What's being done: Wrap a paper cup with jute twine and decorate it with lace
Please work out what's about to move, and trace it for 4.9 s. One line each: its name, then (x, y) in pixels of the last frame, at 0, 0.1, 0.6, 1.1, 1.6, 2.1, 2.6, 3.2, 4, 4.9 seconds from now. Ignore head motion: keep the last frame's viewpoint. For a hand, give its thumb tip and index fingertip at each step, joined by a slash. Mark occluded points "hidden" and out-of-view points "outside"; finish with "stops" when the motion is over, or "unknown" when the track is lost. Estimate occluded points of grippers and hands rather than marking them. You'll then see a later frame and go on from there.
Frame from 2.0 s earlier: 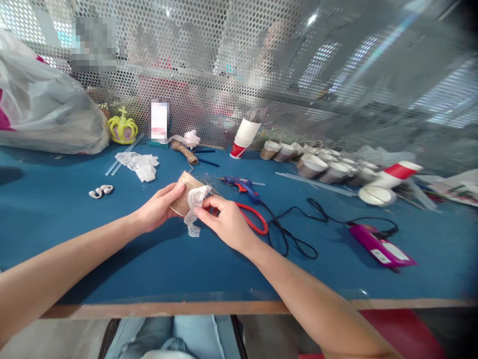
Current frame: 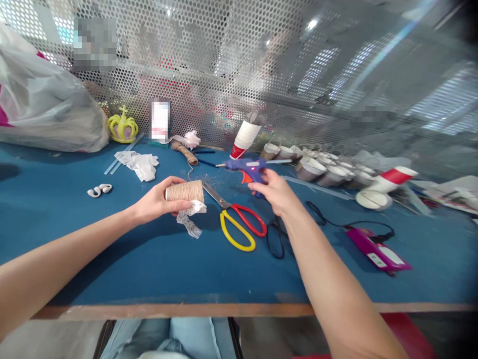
blue hot glue gun: (249, 171) (258, 169) (244, 198) (241, 199) (240, 197) (240, 194) (240, 192) (239, 194) (238, 193) (243, 191)
left hand: (193, 204)/(187, 186) (192, 205)/(185, 187) (188, 199)/(182, 186) (188, 199)/(182, 186) (188, 201)/(182, 186) (190, 203)/(183, 187) (190, 202)/(183, 188) (187, 193)/(182, 187) (191, 200)/(184, 188) (190, 210)/(184, 187)
right hand: (247, 183)/(247, 176) (246, 180)/(247, 183) (234, 210)/(235, 217) (231, 210)/(235, 217) (232, 208)/(237, 218) (231, 205)/(234, 212) (230, 203)/(238, 218) (229, 207)/(235, 218) (229, 205)/(234, 217) (233, 202)/(241, 214)

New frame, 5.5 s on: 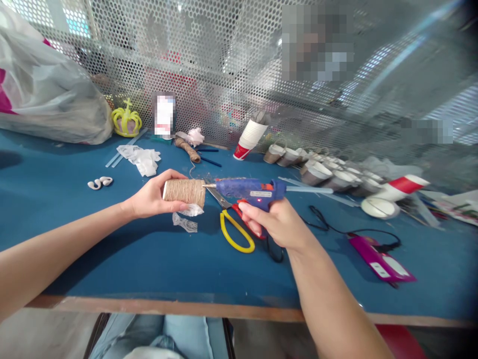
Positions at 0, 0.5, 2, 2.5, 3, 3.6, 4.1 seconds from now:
twine-wrapped paper cup: (184, 192) (185, 190) (186, 191) (187, 193) (187, 192) (185, 183) (187, 182)
white lace strip: (187, 216) (188, 213) (189, 213) (188, 216) (189, 214) (189, 202) (190, 200)
blue hot glue gun: (251, 191) (248, 193) (250, 190) (251, 192) (255, 182) (246, 184) (251, 189)
left hand: (190, 208)/(185, 184) (191, 202)/(185, 183) (193, 202)/(187, 186) (194, 207)/(186, 184) (193, 207)/(186, 182) (188, 189)/(185, 177) (188, 190)/(187, 180)
right hand: (238, 203)/(247, 217) (236, 206)/(240, 215) (236, 202)/(241, 216) (238, 203)/(243, 217) (242, 193)/(237, 202) (245, 185)/(252, 198) (212, 202)/(205, 188)

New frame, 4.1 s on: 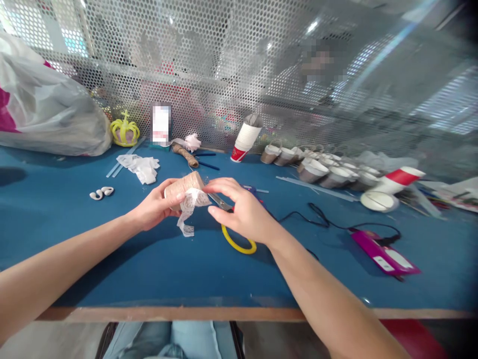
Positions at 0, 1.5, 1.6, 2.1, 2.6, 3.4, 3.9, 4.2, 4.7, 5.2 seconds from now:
twine-wrapped paper cup: (185, 188) (196, 216) (194, 223) (196, 234) (196, 239) (196, 247) (188, 227) (183, 219) (185, 217) (191, 221)
white lace strip: (190, 205) (192, 202) (193, 204) (195, 211) (196, 216) (198, 222) (196, 210) (195, 207) (195, 203) (199, 209)
left hand: (187, 196)/(186, 186) (185, 193)/(177, 199) (185, 193)/(175, 200) (184, 203)/(174, 206) (188, 209)/(177, 212) (188, 216)/(191, 223) (186, 195)/(206, 219) (184, 188)/(204, 217) (189, 189)/(203, 213) (197, 198)/(199, 208)
right hand: (211, 207)/(203, 193) (210, 215)/(215, 217) (208, 221)/(214, 221) (211, 228)/(216, 226) (212, 231)/(218, 229) (213, 238)/(217, 233) (207, 230)/(212, 227) (203, 231)/(201, 216) (201, 213)/(202, 205) (201, 210)/(200, 205)

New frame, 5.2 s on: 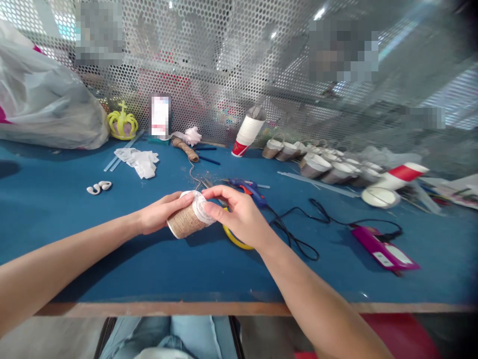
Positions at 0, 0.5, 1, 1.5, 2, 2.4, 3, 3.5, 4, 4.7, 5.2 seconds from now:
twine-wrapped paper cup: (190, 216) (191, 216) (186, 212) (182, 208) (188, 215) (192, 203) (190, 194) (186, 183) (187, 184) (184, 184) (182, 179)
white lace strip: (199, 204) (201, 208) (198, 197) (194, 194) (197, 201) (198, 198) (200, 210) (197, 194) (197, 198) (195, 196) (190, 198)
left hand: (197, 193)/(199, 203) (199, 198)/(193, 205) (189, 182)/(204, 209) (181, 177)/(200, 212) (194, 190)/(197, 202) (188, 189)/(181, 194) (198, 205)/(194, 186) (193, 193)/(184, 177) (194, 193)/(182, 180) (190, 187)/(184, 182) (191, 195)/(177, 174)
right hand: (201, 205)/(200, 200) (203, 200)/(204, 191) (204, 201)/(203, 189) (206, 204)/(200, 193) (199, 209)/(198, 209) (202, 205)/(206, 207) (206, 200)/(207, 201) (198, 200)/(202, 201) (194, 204)/(199, 208) (194, 202)/(195, 207) (244, 178)/(247, 181)

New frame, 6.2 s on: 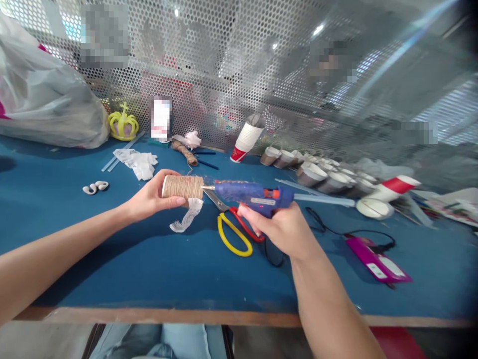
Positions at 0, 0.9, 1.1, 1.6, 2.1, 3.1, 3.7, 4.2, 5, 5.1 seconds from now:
left hand: (185, 200)/(180, 179) (186, 200)/(180, 182) (188, 201)/(181, 183) (186, 200)/(180, 182) (186, 195)/(181, 183) (185, 195)/(181, 183) (187, 208)/(181, 183) (186, 207)/(180, 180) (185, 211)/(181, 181) (185, 211)/(181, 181)
right hand: (240, 205)/(246, 217) (240, 209)/(238, 214) (239, 207)/(245, 221) (238, 208)/(254, 227) (235, 207)/(240, 216) (233, 208)/(237, 219) (238, 201)/(240, 214) (241, 204)/(253, 223) (239, 202)/(245, 215) (238, 202)/(242, 218)

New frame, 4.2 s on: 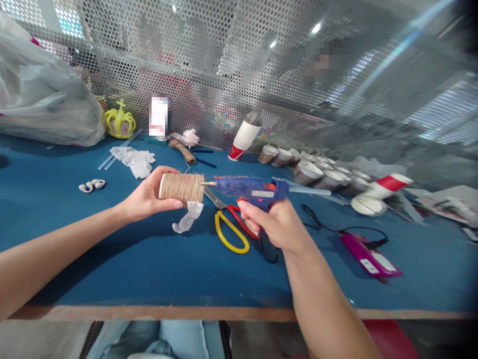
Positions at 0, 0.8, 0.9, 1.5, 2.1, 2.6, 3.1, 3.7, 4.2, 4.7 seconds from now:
white lace strip: (190, 215) (190, 218) (191, 219) (191, 220) (191, 219) (191, 223) (193, 224) (191, 213) (192, 207) (192, 204)
blue hot glue gun: (252, 190) (251, 189) (248, 189) (248, 189) (246, 195) (252, 188) (250, 185) (243, 183) (242, 191) (242, 191)
left hand: (183, 205)/(177, 178) (182, 209)/(178, 179) (182, 209)/(179, 179) (183, 211)/(179, 179) (182, 208)/(177, 178) (184, 212)/(179, 178) (186, 215)/(180, 181) (185, 204)/(178, 180) (185, 200)/(178, 179) (182, 195)/(182, 182)
right hand: (238, 201)/(250, 220) (236, 200)/(241, 212) (235, 200)/(239, 215) (235, 199)/(238, 214) (234, 206)/(237, 215) (238, 200)/(236, 212) (237, 195)/(237, 202) (242, 185)/(247, 198) (225, 192)/(218, 183) (200, 208)/(196, 201)

